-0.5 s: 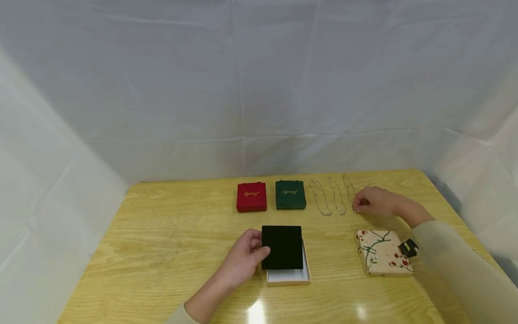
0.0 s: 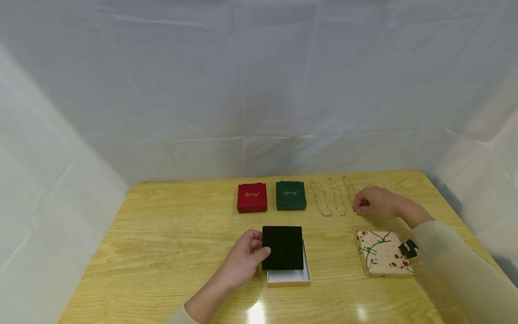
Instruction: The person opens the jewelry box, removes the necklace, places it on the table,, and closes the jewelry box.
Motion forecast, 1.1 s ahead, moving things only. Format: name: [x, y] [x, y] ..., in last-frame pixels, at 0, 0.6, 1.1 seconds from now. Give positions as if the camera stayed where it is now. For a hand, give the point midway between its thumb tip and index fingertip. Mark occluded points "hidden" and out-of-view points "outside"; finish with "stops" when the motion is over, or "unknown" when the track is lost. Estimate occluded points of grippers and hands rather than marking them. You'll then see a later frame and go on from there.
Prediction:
right hand: [345, 209] [345, 206] [336, 203]

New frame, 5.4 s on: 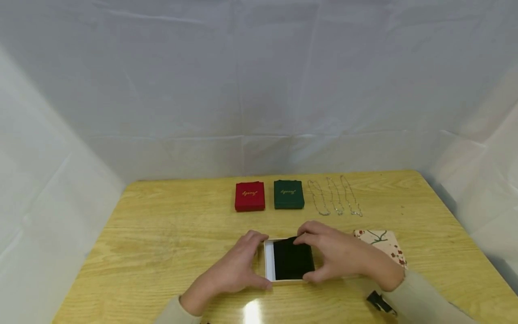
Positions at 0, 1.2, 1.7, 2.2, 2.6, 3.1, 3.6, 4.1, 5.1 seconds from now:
black foam insert: [294, 258] [285, 262] stops
right hand: [290, 257] [283, 261] [283, 257] [283, 259] [283, 259] [292, 251] [316, 242] [342, 243] [360, 250]

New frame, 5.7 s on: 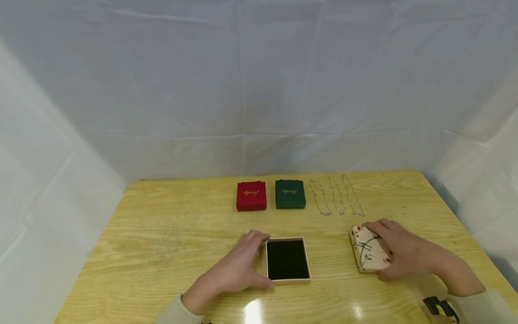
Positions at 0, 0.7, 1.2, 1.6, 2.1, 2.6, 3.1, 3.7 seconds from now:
cream floral box lid: [376, 248] [350, 242] [325, 245] [307, 247] [290, 253] [286, 255] stops
right hand: [358, 245] [334, 238] [310, 241] [294, 243] [279, 249] [274, 252] stops

